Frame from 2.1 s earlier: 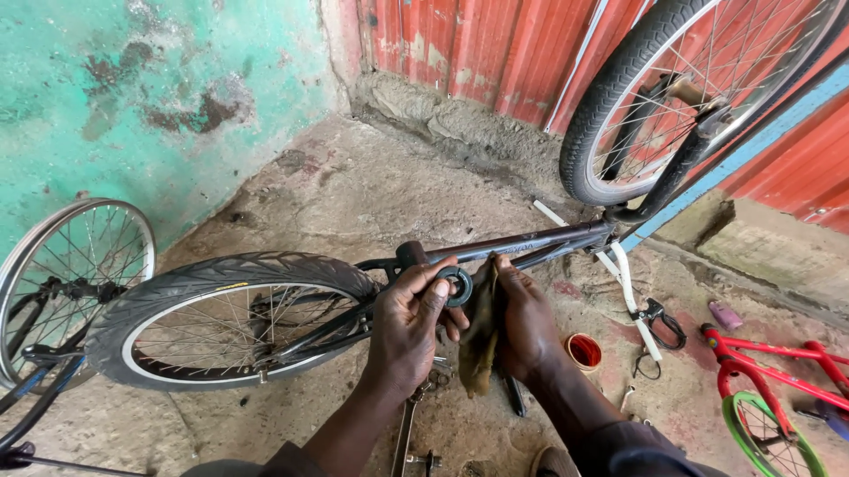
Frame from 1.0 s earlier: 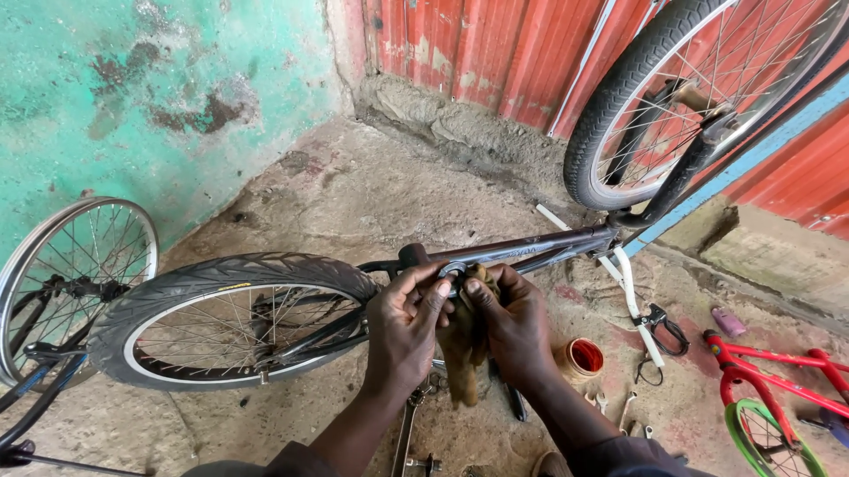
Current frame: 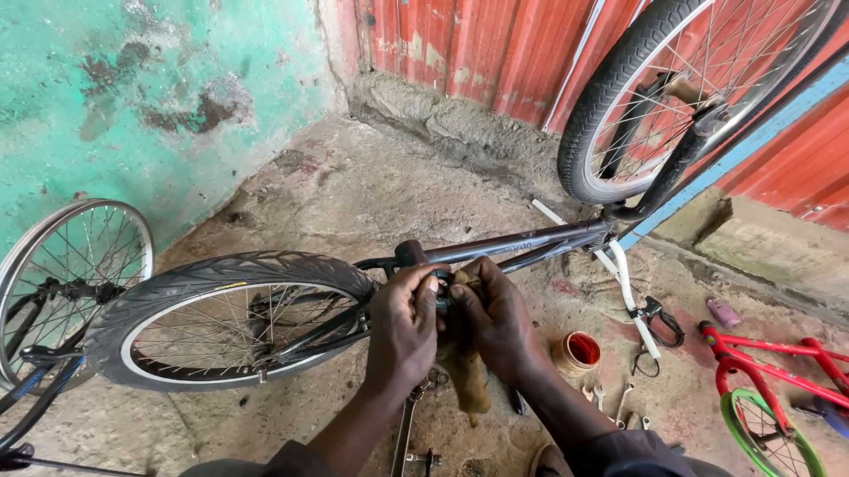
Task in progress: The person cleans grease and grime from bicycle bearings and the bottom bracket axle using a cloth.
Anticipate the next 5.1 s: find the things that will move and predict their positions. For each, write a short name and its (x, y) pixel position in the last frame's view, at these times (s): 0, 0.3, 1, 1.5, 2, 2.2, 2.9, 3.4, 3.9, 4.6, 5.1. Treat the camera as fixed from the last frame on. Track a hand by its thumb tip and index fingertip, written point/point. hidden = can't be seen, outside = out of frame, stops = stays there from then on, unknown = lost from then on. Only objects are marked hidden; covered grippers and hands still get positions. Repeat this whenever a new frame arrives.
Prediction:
dirty olive-yellow cloth: (464, 358) (470, 319) (460, 343) (455, 326) (454, 349) (454, 332) (465, 356) (478, 323) (468, 344) (478, 328) (496, 348)
left hand: (432, 285)/(445, 268) (446, 291)/(455, 278) (429, 278)/(437, 266) (431, 282)/(435, 268) (432, 284)/(439, 264) (427, 281)/(444, 267) (440, 286)/(447, 281) (450, 289)/(456, 260) (445, 294)/(450, 264) (433, 284)/(442, 260) (414, 353)/(423, 362)
right hand: (455, 288)/(457, 294) (467, 274)/(465, 297) (494, 258)/(474, 281) (462, 280)/(454, 296) (457, 287)/(446, 292) (456, 286)/(446, 296) (452, 288)/(448, 299) (495, 257)/(460, 290) (469, 286)/(470, 289) (490, 261)/(471, 268) (491, 317)/(501, 303)

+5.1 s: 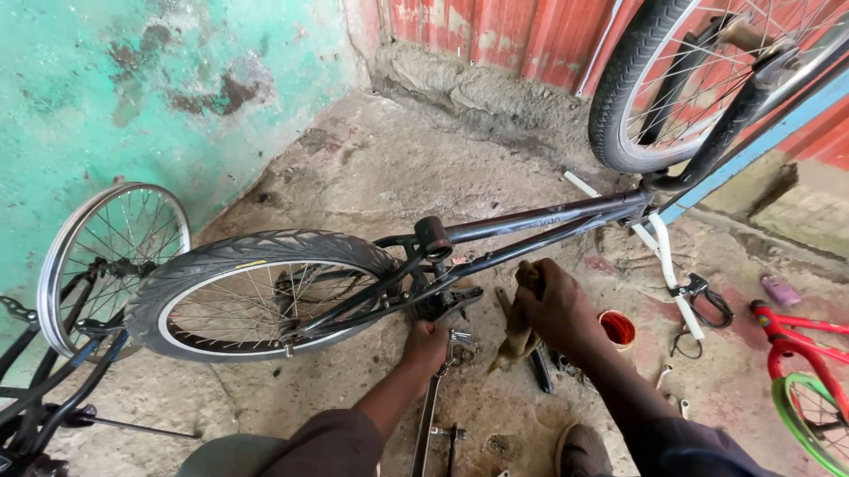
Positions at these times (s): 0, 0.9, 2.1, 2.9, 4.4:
dirty olive-yellow cloth: (519, 325) (505, 307) (501, 278) (524, 259) (530, 279)
left hand: (436, 328)/(444, 337) (440, 340)/(441, 335) (425, 310)/(415, 314) (506, 236)/(490, 228) (511, 248)/(480, 239)
right hand: (515, 294)/(525, 280) (511, 290)/(504, 275) (506, 272)/(498, 266) (568, 213)/(542, 206) (554, 232)/(542, 231)

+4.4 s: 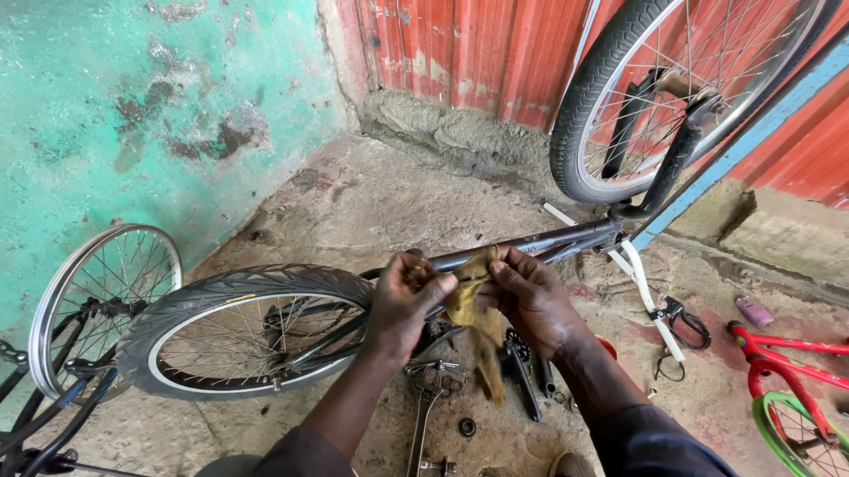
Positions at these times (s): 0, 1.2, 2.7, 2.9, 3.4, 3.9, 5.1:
dirty olive-yellow cloth: (475, 307) (467, 316) (484, 304) (477, 302) (446, 311) (464, 315) (467, 351)
caged ball bearing ring: (417, 276) (418, 275) (333, 241) (349, 247) (385, 262) (420, 276) (392, 259)
left hand: (454, 279)/(428, 272) (440, 279)/(417, 283) (357, 232)/(335, 247) (344, 227)/(346, 247) (407, 254)/(406, 273) (439, 284)/(412, 282) (419, 263)/(395, 266)
right hand: (493, 262)/(483, 261) (488, 266)/(480, 273) (500, 257)/(492, 266) (496, 257)/(489, 268) (468, 269)/(462, 278) (477, 269)/(465, 268) (468, 311)/(459, 312)

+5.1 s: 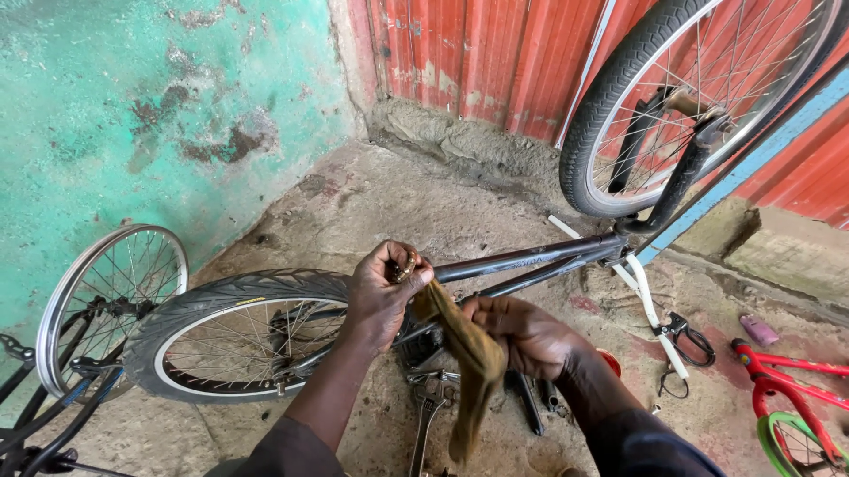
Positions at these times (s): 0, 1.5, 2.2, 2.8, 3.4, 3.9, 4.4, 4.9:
dirty olive-yellow cloth: (474, 358) (488, 317) (468, 324) (487, 323) (476, 331) (484, 331) stops
caged ball bearing ring: (402, 265) (424, 268) (449, 269) (471, 286) (472, 283) (466, 295) (474, 298) (474, 299)
left hand: (429, 270)/(404, 272) (453, 287)/(429, 270) (447, 279)/(457, 281) (417, 264)/(442, 291) (429, 268)/(455, 292) (413, 261)/(432, 279) (448, 285)/(452, 293) (448, 274)/(467, 299)
right hand: (475, 318)/(466, 319) (497, 269)/(474, 284) (470, 285)/(458, 289) (485, 276)/(476, 290) (485, 278)/(472, 296) (489, 278)/(478, 295) (494, 277)/(479, 293) (491, 283)/(474, 292)

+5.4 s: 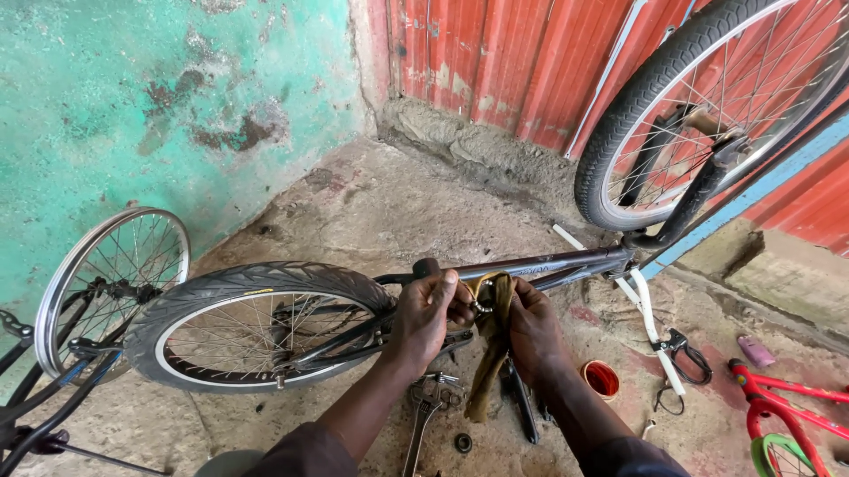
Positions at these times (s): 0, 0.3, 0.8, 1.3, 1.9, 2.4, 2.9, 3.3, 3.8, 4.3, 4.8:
dirty olive-yellow cloth: (492, 339) (492, 335) (498, 343) (489, 348) (493, 334) (486, 353) (487, 324) (479, 318) (470, 340) (504, 334) (482, 322)
caged ball bearing ring: (486, 295) (484, 299) (481, 310) (473, 293) (475, 296) (482, 297) (449, 284) (443, 291) (421, 281) (442, 282) (468, 292)
left hand: (453, 275)/(471, 299) (477, 294)/(469, 284) (476, 299)/(473, 294) (469, 288)/(458, 283) (469, 286)/(460, 285) (472, 290)/(466, 289) (446, 272)/(453, 269) (443, 279)/(451, 282) (424, 265)/(435, 267) (438, 275)/(448, 274) (462, 286)/(455, 288)
right hand: (506, 282)/(492, 295) (500, 281)/(487, 295) (497, 293)/(483, 324) (489, 316)/(479, 305) (501, 296)/(484, 297) (497, 302)/(483, 297) (525, 277)/(487, 296) (510, 288)/(498, 297) (495, 333)/(481, 331) (524, 300)/(495, 300) (482, 300)/(470, 292)

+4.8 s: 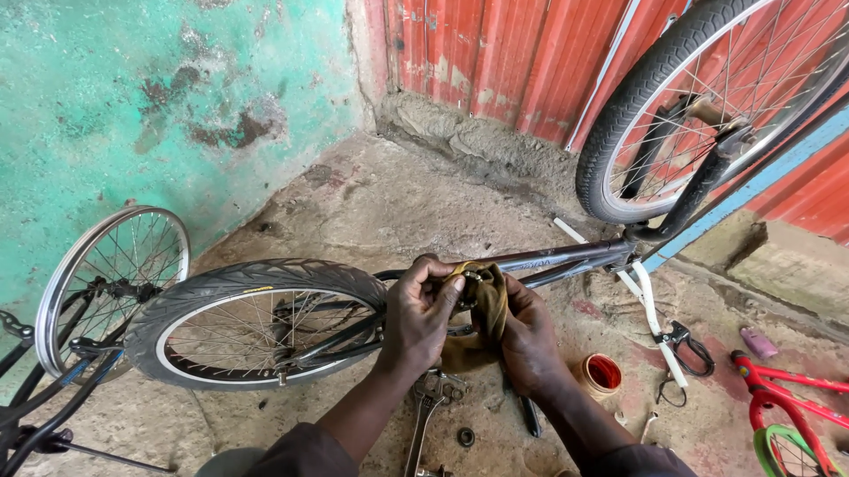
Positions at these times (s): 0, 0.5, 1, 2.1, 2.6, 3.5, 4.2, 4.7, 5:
dirty olive-yellow cloth: (483, 318) (490, 321) (495, 322) (499, 328) (499, 333) (497, 321) (436, 332) (433, 340) (470, 333)
caged ball bearing ring: (468, 289) (485, 286) (483, 291) hidden (485, 288) (459, 278) (432, 280) (432, 307) (424, 309)
left hand: (462, 282)/(456, 284) (435, 266)/(443, 273) (462, 285)/(465, 270) (484, 298)/(485, 291) (473, 279)/(482, 290) (454, 272)/(460, 277) (423, 266)/(431, 277) (419, 288)/(433, 287) (416, 291)/(431, 287)
right hand: (482, 297)/(470, 288) (504, 285)/(485, 284) (501, 280)/(493, 291) (501, 283)/(497, 306) (494, 282)/(491, 294) (497, 296)/(489, 294) (512, 287)/(497, 309) (459, 328)/(446, 314) (484, 315)/(485, 321)

